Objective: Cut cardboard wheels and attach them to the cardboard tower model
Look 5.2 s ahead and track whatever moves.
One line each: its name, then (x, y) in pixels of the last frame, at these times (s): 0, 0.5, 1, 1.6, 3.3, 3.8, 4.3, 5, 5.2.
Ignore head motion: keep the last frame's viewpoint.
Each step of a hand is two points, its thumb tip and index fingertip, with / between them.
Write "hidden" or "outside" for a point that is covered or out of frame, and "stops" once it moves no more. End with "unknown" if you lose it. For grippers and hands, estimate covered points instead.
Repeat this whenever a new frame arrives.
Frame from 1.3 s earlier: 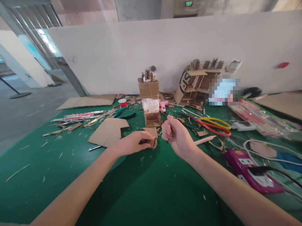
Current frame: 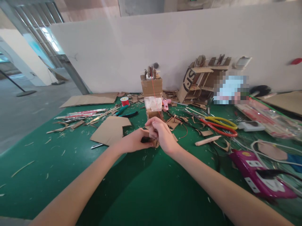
left hand: (154, 145)/(155, 146) (155, 146)/(157, 145) (154, 146)/(156, 144) (145, 119)/(149, 118) (155, 116)/(161, 120) (156, 122)/(160, 122) (151, 123)/(155, 124) (148, 119)/(154, 114) (148, 120)/(154, 116)
right hand: (153, 123)/(150, 127) (155, 120)/(151, 125) (154, 120)/(150, 127) (154, 121)/(149, 128) (152, 122)/(144, 127) (153, 124)/(147, 129) (150, 124)/(144, 131) (157, 118)/(152, 118) (165, 121)/(166, 124)

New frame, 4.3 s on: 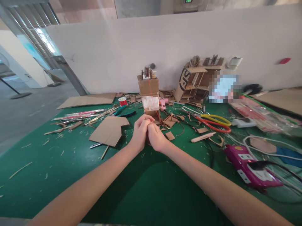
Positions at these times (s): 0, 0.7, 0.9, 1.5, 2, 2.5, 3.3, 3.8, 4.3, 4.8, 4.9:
large cardboard disc: (152, 136) (152, 136) (152, 136) (155, 135) (161, 130) (162, 126) (163, 120) (161, 120) (162, 125) stops
large cardboard disc: hidden hidden hidden hidden (161, 134) (163, 128) (169, 118) (171, 124) (174, 132) stops
thin pointed stick: hidden (152, 128) (153, 128) (151, 126) (153, 127) (154, 122) (157, 125) (156, 124) (157, 128) hidden hidden
left hand: (149, 121)/(152, 122) (145, 117)/(152, 112) (145, 118)/(151, 115) (154, 123)/(155, 120) (150, 119)/(147, 113) (149, 118)/(145, 116) (156, 127)/(159, 130) (154, 126)/(156, 129) (158, 131)/(159, 134) (156, 129)/(155, 134) (157, 129)/(156, 133)
right hand: (147, 122)/(142, 129) (154, 116)/(149, 115) (161, 118)/(163, 121) (170, 132)/(161, 117) (160, 141)/(158, 118) (163, 135)/(161, 119) (170, 124)/(170, 114) (171, 128)/(167, 119) (165, 131)/(162, 123) (171, 125)/(168, 120) (168, 130)/(165, 121)

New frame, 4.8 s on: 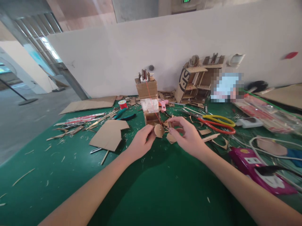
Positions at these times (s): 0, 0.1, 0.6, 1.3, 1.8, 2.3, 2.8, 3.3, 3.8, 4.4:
large cardboard disc: (159, 131) (158, 131) (161, 133) (151, 126) (151, 132) (157, 135) stops
small cardboard disc: hidden hidden hidden (155, 140) (157, 143) (165, 127) (160, 129) (158, 130) (158, 131) (158, 133)
left hand: (155, 132)/(154, 138) (156, 132)/(155, 137) (158, 135)/(157, 139) (150, 127)/(152, 133) (144, 125)/(153, 139) (151, 127)/(159, 144) (154, 130)/(159, 143) (153, 129)/(158, 144) (155, 128)/(162, 142) (157, 128)/(160, 141)
right hand: (170, 129)/(167, 123) (167, 134)/(163, 124) (161, 140)/(156, 125) (159, 142)/(155, 131) (159, 146)/(157, 146) (166, 125)/(162, 127) (163, 129)/(158, 128) (163, 133)/(155, 131) (161, 135)/(155, 133) (161, 135)/(155, 134)

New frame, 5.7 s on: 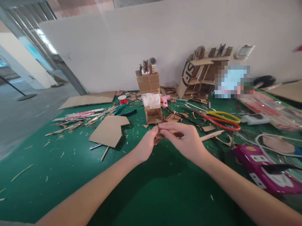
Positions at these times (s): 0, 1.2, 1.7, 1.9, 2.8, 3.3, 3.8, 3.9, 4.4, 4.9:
left hand: (157, 125)/(161, 138) (155, 125)/(163, 134) (154, 125)/(162, 134) (154, 126)/(163, 134) (156, 126)/(163, 135) (155, 128)/(161, 135) (159, 133)/(162, 132) (159, 135)/(162, 133) (159, 137)/(162, 133) (153, 128)/(157, 123)
right hand: (163, 131)/(158, 129) (162, 133)/(153, 133) (162, 134)/(153, 134) (161, 135)/(153, 134) (157, 129)/(159, 140) (156, 129)/(158, 139) (159, 130)/(160, 140) (159, 133)/(160, 143) (158, 135)/(160, 145) (167, 135)/(173, 133)

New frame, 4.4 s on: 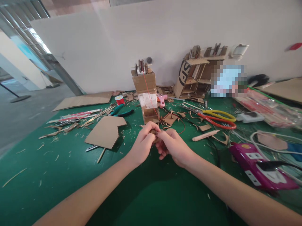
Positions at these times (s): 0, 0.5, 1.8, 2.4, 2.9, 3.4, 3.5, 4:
large cardboard disc: (154, 134) (152, 132) (155, 132) (157, 130) (158, 129) stops
large cardboard disc: hidden (170, 132) (159, 123) stops
left hand: (156, 137)/(159, 134) (149, 128)/(154, 123) (164, 132)/(160, 121) (162, 128)/(160, 118) (161, 126)/(161, 120) (161, 126)/(162, 122) (161, 126)/(162, 123) (161, 126)/(161, 125)
right hand: (154, 135)/(157, 145) (164, 135)/(170, 133) (163, 121)/(157, 125) (163, 122)/(157, 124) (162, 123)/(155, 122) stops

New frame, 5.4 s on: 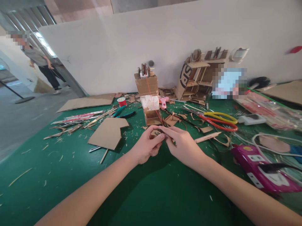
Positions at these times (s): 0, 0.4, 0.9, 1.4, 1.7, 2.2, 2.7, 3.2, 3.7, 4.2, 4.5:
large cardboard disc: (158, 134) (159, 135) (159, 135) (160, 133) (159, 133) (158, 132) (158, 133) (161, 129) (165, 124) (164, 133) (164, 131)
large cardboard disc: (159, 130) (160, 132) (161, 131) (161, 128) (160, 130) (159, 129) (159, 131) (162, 126) (167, 122) (165, 129) (166, 128)
left hand: (166, 133)/(163, 132) (169, 136)/(164, 134) (169, 135)/(162, 134) (160, 125)/(160, 127) (163, 129)/(160, 132) (155, 123)/(157, 130) (157, 125)/(155, 133) (161, 132)/(162, 122) (158, 130)/(157, 140) stops
right hand: (167, 136)/(157, 128) (171, 138)/(159, 128) (169, 137)/(160, 124) (167, 130)/(159, 129) (166, 133)/(160, 133) (163, 134)/(156, 128) (161, 136)/(154, 130) (167, 133)/(162, 125) (166, 129)/(161, 118) (164, 132)/(157, 123) (162, 134)/(157, 122)

